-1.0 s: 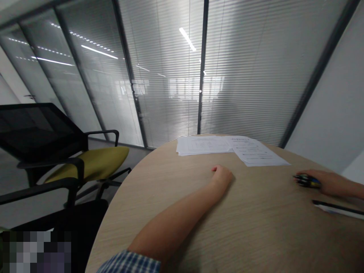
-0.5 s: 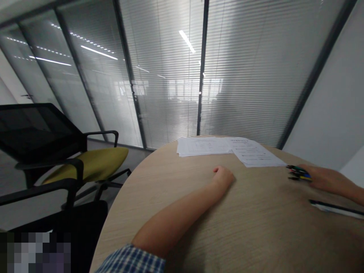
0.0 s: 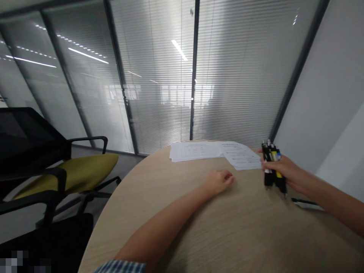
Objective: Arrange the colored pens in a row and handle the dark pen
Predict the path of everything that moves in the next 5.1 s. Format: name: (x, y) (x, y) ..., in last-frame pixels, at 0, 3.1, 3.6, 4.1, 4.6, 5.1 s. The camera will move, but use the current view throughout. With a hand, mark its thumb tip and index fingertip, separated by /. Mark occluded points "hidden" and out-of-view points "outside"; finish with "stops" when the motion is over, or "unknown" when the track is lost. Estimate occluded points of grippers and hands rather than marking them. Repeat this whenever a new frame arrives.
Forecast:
bunch of colored pens: (274, 167) (225, 173) (208, 164) (176, 169) (184, 169) (187, 174)
white and black pen: (308, 204) (229, 179) hidden hidden hidden hidden
left hand: (233, 178)/(231, 177) (233, 171)/(235, 176) (200, 178)/(203, 168) (167, 171)/(172, 168) (173, 170)/(181, 165) (183, 181)/(182, 166)
right hand: (260, 166)/(256, 155) (236, 180)/(231, 172) (248, 190)/(242, 183) (248, 192)/(240, 188) (247, 196)/(239, 192) (247, 197)/(239, 193)

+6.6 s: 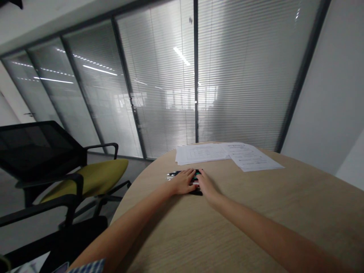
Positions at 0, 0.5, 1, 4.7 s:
bunch of colored pens: (188, 183) (182, 183) (180, 184) (178, 180)

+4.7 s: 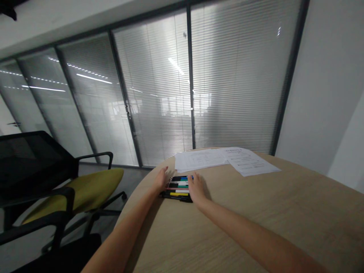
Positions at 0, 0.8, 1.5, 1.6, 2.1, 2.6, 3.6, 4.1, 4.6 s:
bunch of colored pens: (178, 189) (178, 189) (175, 185) (174, 183) (174, 180) (174, 180) (178, 181) stops
left hand: (172, 170)/(172, 168) (174, 171)/(178, 170) (198, 189)/(194, 176) (197, 188)/(193, 175) (191, 184)/(191, 175) (198, 179)/(198, 173) (186, 170)/(186, 167) (176, 170)/(180, 170) (175, 172)/(180, 172)
right hand: (190, 176)/(193, 172) (185, 178)/(190, 174) (234, 202)/(228, 194) (244, 210)/(237, 200) (269, 216)/(260, 203) (267, 217)/(258, 205) (254, 187)/(249, 183) stops

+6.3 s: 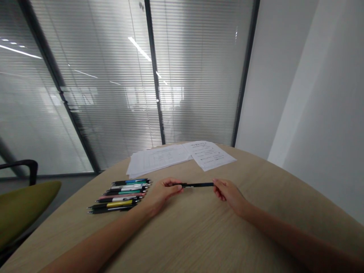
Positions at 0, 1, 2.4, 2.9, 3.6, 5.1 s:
dark pen: (196, 185) (184, 199) (174, 196) (166, 190) stops
left hand: (183, 188)/(181, 184) (180, 179)/(186, 185) (179, 175)/(184, 175) (165, 163)/(165, 186) (161, 159)/(166, 184) (157, 160)/(161, 184)
right hand: (212, 180)/(215, 192) (198, 214)/(203, 214) (205, 196)/(207, 206) (203, 198)/(205, 206) stops

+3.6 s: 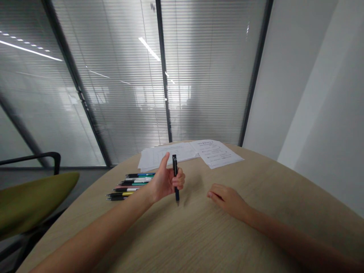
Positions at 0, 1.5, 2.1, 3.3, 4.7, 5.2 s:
dark pen: (176, 180) (177, 181) (177, 182) (201, 187) (209, 194) (211, 195)
left hand: (170, 154)/(175, 177) (167, 154)/(171, 176) (171, 156)/(170, 175) (197, 179)/(202, 181) (193, 198)/(195, 197) (196, 200)/(194, 200)
right hand: (210, 194)/(212, 201) (210, 195)/(211, 201) (210, 195)/(211, 202) (219, 199)/(226, 209) (228, 185)/(235, 202) (233, 186)/(239, 200)

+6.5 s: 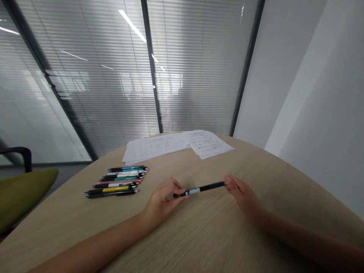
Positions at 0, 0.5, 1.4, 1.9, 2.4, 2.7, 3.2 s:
dark pen: (201, 189) (201, 189) (197, 183) stops
left hand: (186, 196)/(183, 198) (187, 197)/(184, 198) (181, 176)/(183, 183) stops
right hand: (226, 179)/(230, 192) (228, 180)/(230, 192) (218, 184)/(218, 187) (215, 185)/(214, 184) (217, 182)/(219, 191) (215, 184)/(215, 183) (217, 181)/(218, 191)

